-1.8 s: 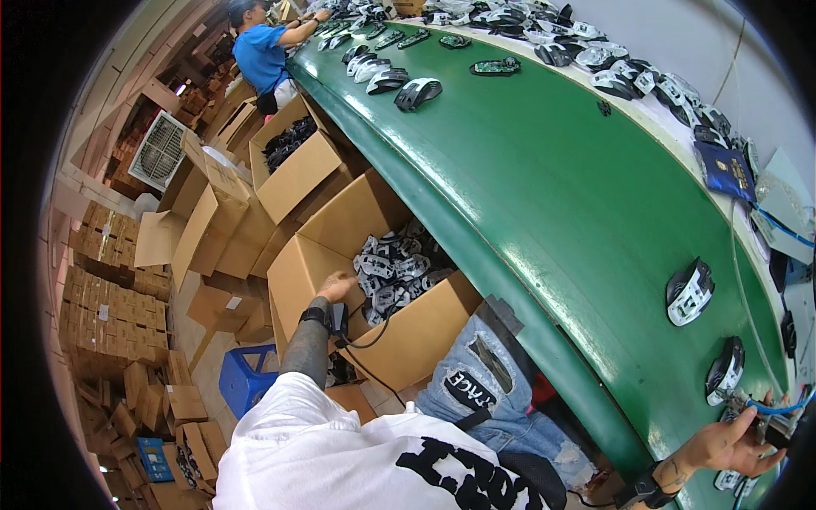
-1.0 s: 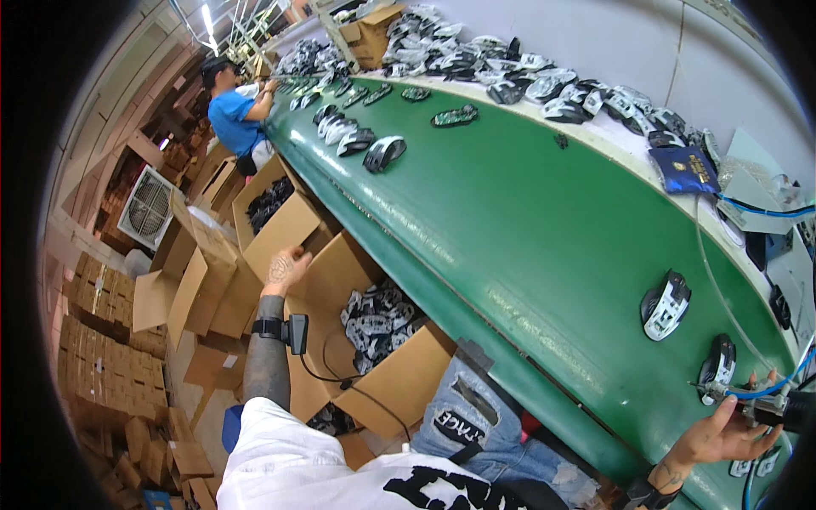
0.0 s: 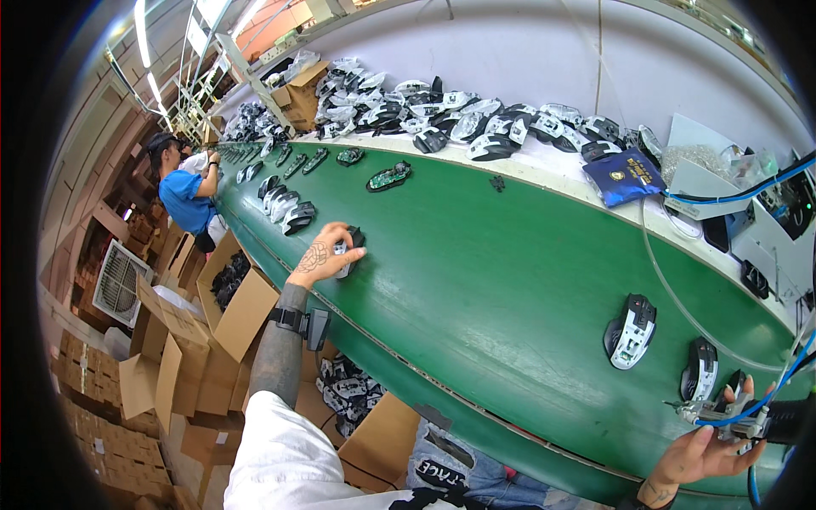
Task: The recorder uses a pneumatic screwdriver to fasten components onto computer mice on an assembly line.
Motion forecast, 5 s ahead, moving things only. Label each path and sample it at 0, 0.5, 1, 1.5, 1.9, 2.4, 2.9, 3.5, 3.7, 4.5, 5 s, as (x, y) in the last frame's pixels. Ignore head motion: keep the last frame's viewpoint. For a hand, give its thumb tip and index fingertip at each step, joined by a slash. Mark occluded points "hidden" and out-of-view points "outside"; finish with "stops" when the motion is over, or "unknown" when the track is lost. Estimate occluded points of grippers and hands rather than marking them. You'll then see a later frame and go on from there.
pneumatic screwdriver: (770, 422) (766, 421) (757, 435) (775, 406) (790, 410) (790, 386) (780, 367) (777, 350) (777, 350) (743, 382) (740, 371)
black and white mouse top shell: (347, 250) (376, 170) (399, 184) (437, 213) (578, 268) (597, 316) (604, 338) (593, 319) (595, 324) (579, 298) (577, 298)
black mouse base with circuit board: (389, 177) (389, 177) (403, 187) (445, 214) (591, 261) (601, 315) (608, 340) (597, 319) (599, 325) (585, 297) (585, 297)
left hand: (364, 260)/(356, 237) (391, 192)/(388, 155) (406, 195)/(407, 167) (449, 228)/(435, 199) (577, 224)/(595, 233) (602, 297)/(619, 271) (610, 323)/(632, 293) (598, 299)/(613, 275) (600, 304)/(621, 278) (577, 277)/(592, 251) (573, 276)/(593, 249)
right hand: (717, 426)/(764, 429) (715, 424)/(768, 429) (727, 456)/(753, 424) (741, 426)/(774, 419) unknown

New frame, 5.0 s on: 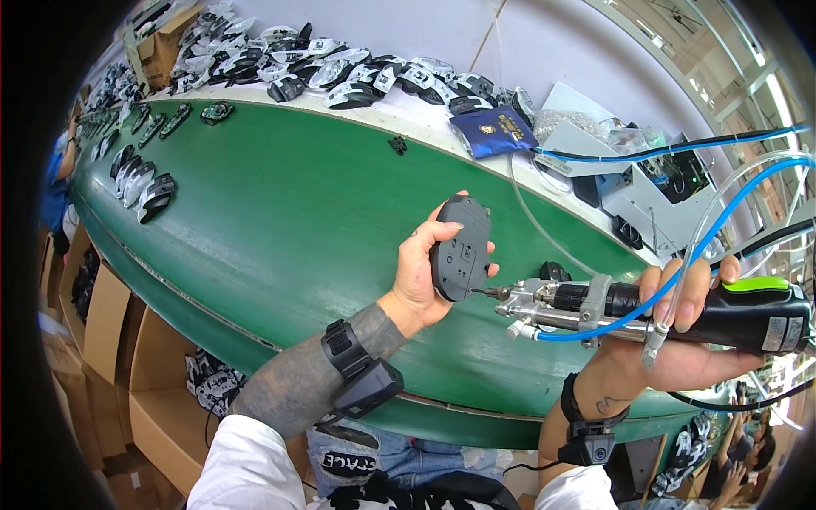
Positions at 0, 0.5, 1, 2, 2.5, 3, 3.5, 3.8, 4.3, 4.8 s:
pneumatic screwdriver: (663, 311) (670, 323) (664, 321) (702, 320) (691, 360) (690, 348) (701, 347) (699, 352) (683, 348) (690, 351)
black and white mouse top shell: (456, 249) (460, 257) (468, 270) (489, 306) stops
black mouse base with circuit board: (462, 249) (463, 254) (475, 267) hidden hidden hidden hidden hidden hidden hidden
black and white mouse top shell: (138, 185) (138, 185) (138, 185) (138, 185) (150, 184) (144, 155) (297, 335) (305, 336) (335, 382) (333, 371)
left hand: (452, 225)/(470, 197) (461, 230)/(465, 211) (471, 241)/(485, 225) (393, 193)/(387, 164) (160, 195)/(142, 175) (152, 167)/(130, 159) (272, 347)/(283, 306) (285, 355)/(291, 309) (316, 406)/(316, 350) (314, 396)/(319, 350)
right hand: (764, 360)/(735, 255) (773, 372)/(756, 286) (766, 362)/(741, 272) (668, 336)/(686, 306) (665, 377)/(686, 335) (651, 355)/(669, 325) (660, 350)/(675, 325) (659, 359)/(676, 333) stops

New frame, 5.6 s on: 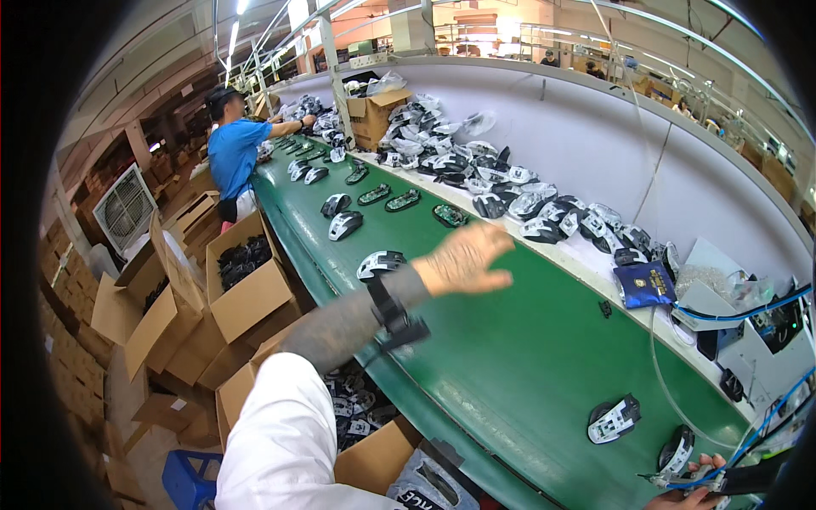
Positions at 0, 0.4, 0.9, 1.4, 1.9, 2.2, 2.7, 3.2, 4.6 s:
pneumatic screwdriver: (742, 482) (733, 473) (703, 472) (709, 475) (709, 475) (710, 476) (711, 474) (716, 479) (723, 474)
left hand: (504, 274)/(506, 237) (552, 378)/(555, 346) (547, 374)/(554, 350) (548, 377)/(557, 353) (549, 381)/(559, 356) stops

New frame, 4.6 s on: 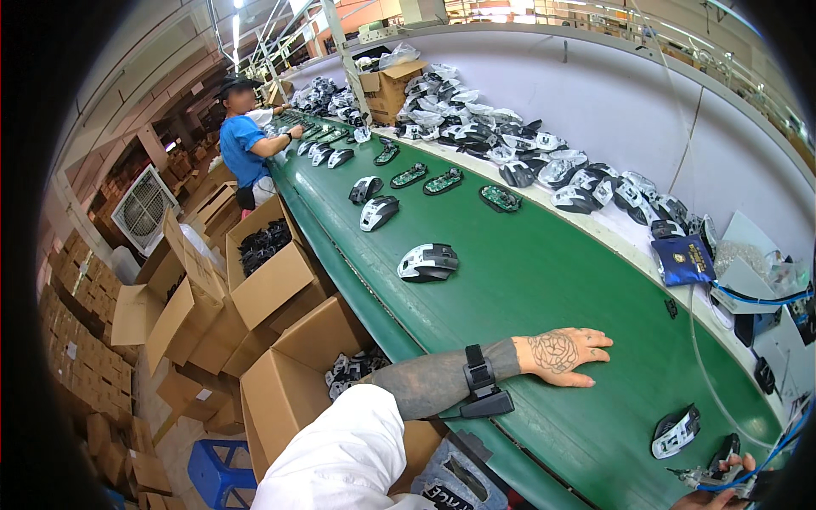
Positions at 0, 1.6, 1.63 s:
left hand: (588, 383)/(605, 357) (607, 386)/(608, 375) (607, 386)/(608, 375)

